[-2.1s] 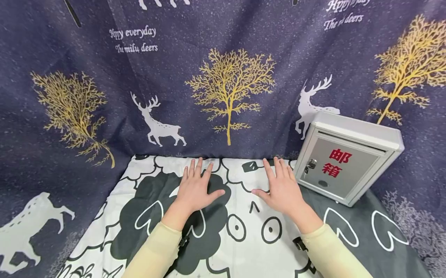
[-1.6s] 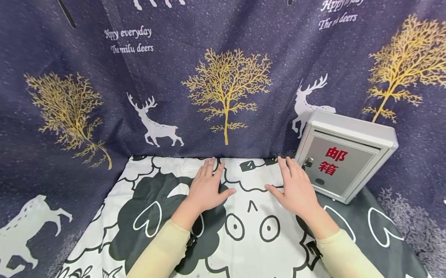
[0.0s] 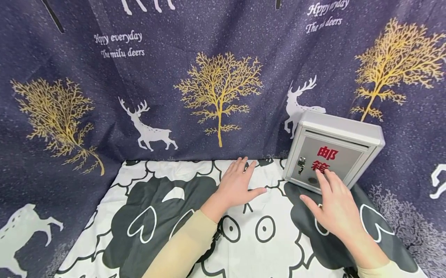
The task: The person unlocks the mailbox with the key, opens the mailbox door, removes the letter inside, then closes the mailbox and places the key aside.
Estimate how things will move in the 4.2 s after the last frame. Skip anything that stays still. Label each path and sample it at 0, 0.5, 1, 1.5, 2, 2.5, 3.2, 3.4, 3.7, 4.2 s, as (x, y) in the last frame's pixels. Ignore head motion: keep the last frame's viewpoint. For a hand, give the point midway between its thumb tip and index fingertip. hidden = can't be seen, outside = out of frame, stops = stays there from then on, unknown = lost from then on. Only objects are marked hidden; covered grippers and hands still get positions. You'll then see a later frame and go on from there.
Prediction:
silver metal mailbox: (332, 156) (332, 156) (332, 156) (332, 156) (332, 156) (332, 156) (332, 155) (332, 156) (331, 156) (322, 156)
left hand: (260, 175) (268, 171) (275, 163) (282, 154) (287, 150) (292, 151) (293, 150) (293, 150) (292, 151) (283, 152)
right hand: (310, 185) (330, 185) (359, 183) (363, 176) (359, 172) (360, 173) (359, 174) (358, 174) (357, 174) (347, 172)

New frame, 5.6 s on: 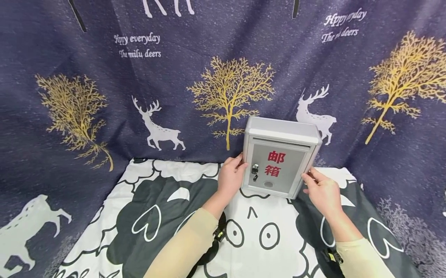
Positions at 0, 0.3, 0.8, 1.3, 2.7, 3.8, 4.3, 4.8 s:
silver metal mailbox: (279, 158) (267, 157) (253, 156) (246, 157) stops
left hand: (244, 158) (233, 159) (219, 160) (213, 161) stops
right hand: (306, 170) (295, 168) (279, 165) (272, 165) (273, 166) (266, 166) (237, 172) (225, 174)

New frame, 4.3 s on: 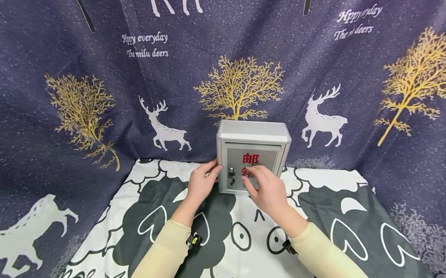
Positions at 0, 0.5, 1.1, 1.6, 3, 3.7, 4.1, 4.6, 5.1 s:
right hand: (245, 173) (232, 175) (229, 176) (229, 177) (230, 177) (229, 177) (229, 178) (230, 182) (233, 188)

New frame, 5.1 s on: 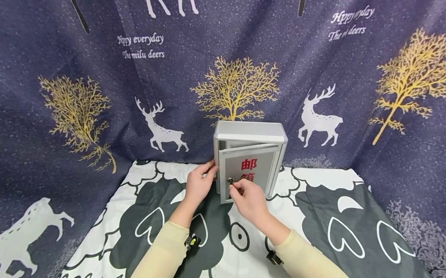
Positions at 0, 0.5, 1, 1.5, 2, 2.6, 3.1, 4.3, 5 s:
black-headed keys: (232, 185) (233, 189) (237, 194) (244, 202) (251, 208) (262, 213) (272, 215) (289, 218) (295, 220)
right hand: (231, 188) (233, 193) (237, 199) (244, 205) (251, 210) (262, 215) (273, 217) (288, 217) (293, 217)

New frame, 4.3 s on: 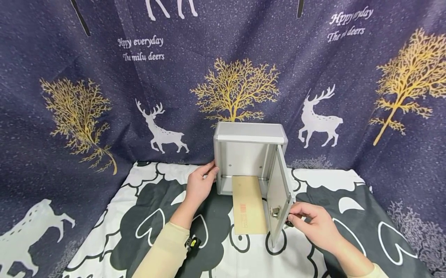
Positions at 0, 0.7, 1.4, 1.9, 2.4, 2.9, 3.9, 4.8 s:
left hand: (216, 164) (216, 165) (212, 168) (224, 174) (236, 189) (235, 194) (235, 197) (237, 198)

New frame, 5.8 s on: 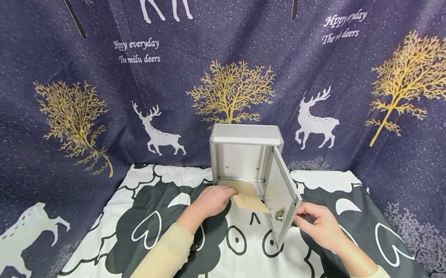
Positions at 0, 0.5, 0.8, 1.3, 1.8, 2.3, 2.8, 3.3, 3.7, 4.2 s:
brown paper envelope: (247, 198) (246, 193) (245, 189) (242, 179) (231, 170) (211, 159) (192, 157) (187, 166) (184, 175) (181, 185)
left hand: (233, 196) (232, 189) (232, 187) (225, 185) (215, 176) (196, 167) (179, 163) (175, 169) (173, 177) (170, 186)

